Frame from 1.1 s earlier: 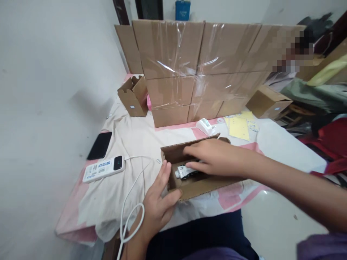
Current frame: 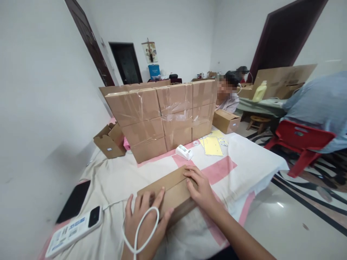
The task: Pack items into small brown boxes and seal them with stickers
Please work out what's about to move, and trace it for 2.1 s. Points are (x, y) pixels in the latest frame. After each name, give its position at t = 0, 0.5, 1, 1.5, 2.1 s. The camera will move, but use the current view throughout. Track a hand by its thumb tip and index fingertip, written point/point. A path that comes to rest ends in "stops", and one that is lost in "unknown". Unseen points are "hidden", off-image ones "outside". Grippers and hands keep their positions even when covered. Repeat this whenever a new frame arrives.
right hand: (188, 181)/(182, 177) (189, 148)/(189, 149) (180, 147)/(184, 147) (182, 148)/(184, 149) (186, 149)/(187, 149)

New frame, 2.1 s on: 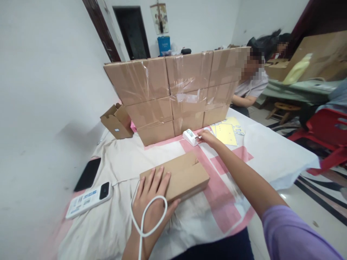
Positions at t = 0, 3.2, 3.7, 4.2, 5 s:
right hand: (196, 136)/(197, 136) (199, 142)/(199, 146) (200, 142)/(198, 145) (198, 143)/(197, 145) (208, 149)/(209, 149)

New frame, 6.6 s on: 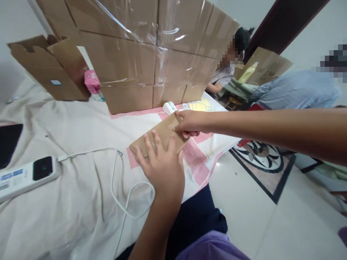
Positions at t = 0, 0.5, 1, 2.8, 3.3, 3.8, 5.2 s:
strip of clear tape: (174, 124) (175, 128) (162, 132) (145, 147) stops
small white sticker: hidden hidden hidden hidden hidden (211, 103) (206, 137)
right hand: (172, 134)/(170, 121) (192, 138)/(179, 135) (185, 133)/(172, 129) (213, 109)/(212, 108) unknown

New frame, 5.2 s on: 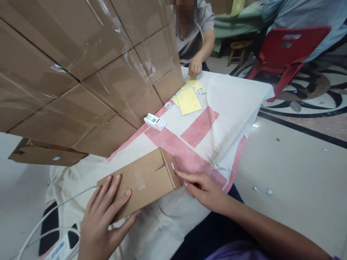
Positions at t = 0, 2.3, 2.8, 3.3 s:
small brown cardboard box: (140, 184) (143, 179) (147, 178) (147, 179)
small white sticker: (173, 166) (180, 169) stops
left hand: (132, 206)/(130, 191) (135, 194)/(133, 178) (141, 193)/(134, 173) (143, 198)/(134, 174)

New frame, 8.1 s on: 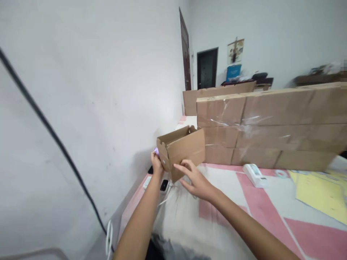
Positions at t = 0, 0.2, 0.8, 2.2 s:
small brown cardboard box: (182, 152) (213, 174) (244, 212) (253, 214)
purple tissue pack: (157, 151) (176, 161) (194, 173) (302, 185)
left hand: (159, 150)/(159, 149) (176, 160)/(176, 158) (183, 167)/(184, 166) (242, 223)/(242, 216)
right hand: (182, 180)/(173, 166) (209, 223)/(196, 199) (278, 217)/(261, 204) (335, 226)/(289, 169)

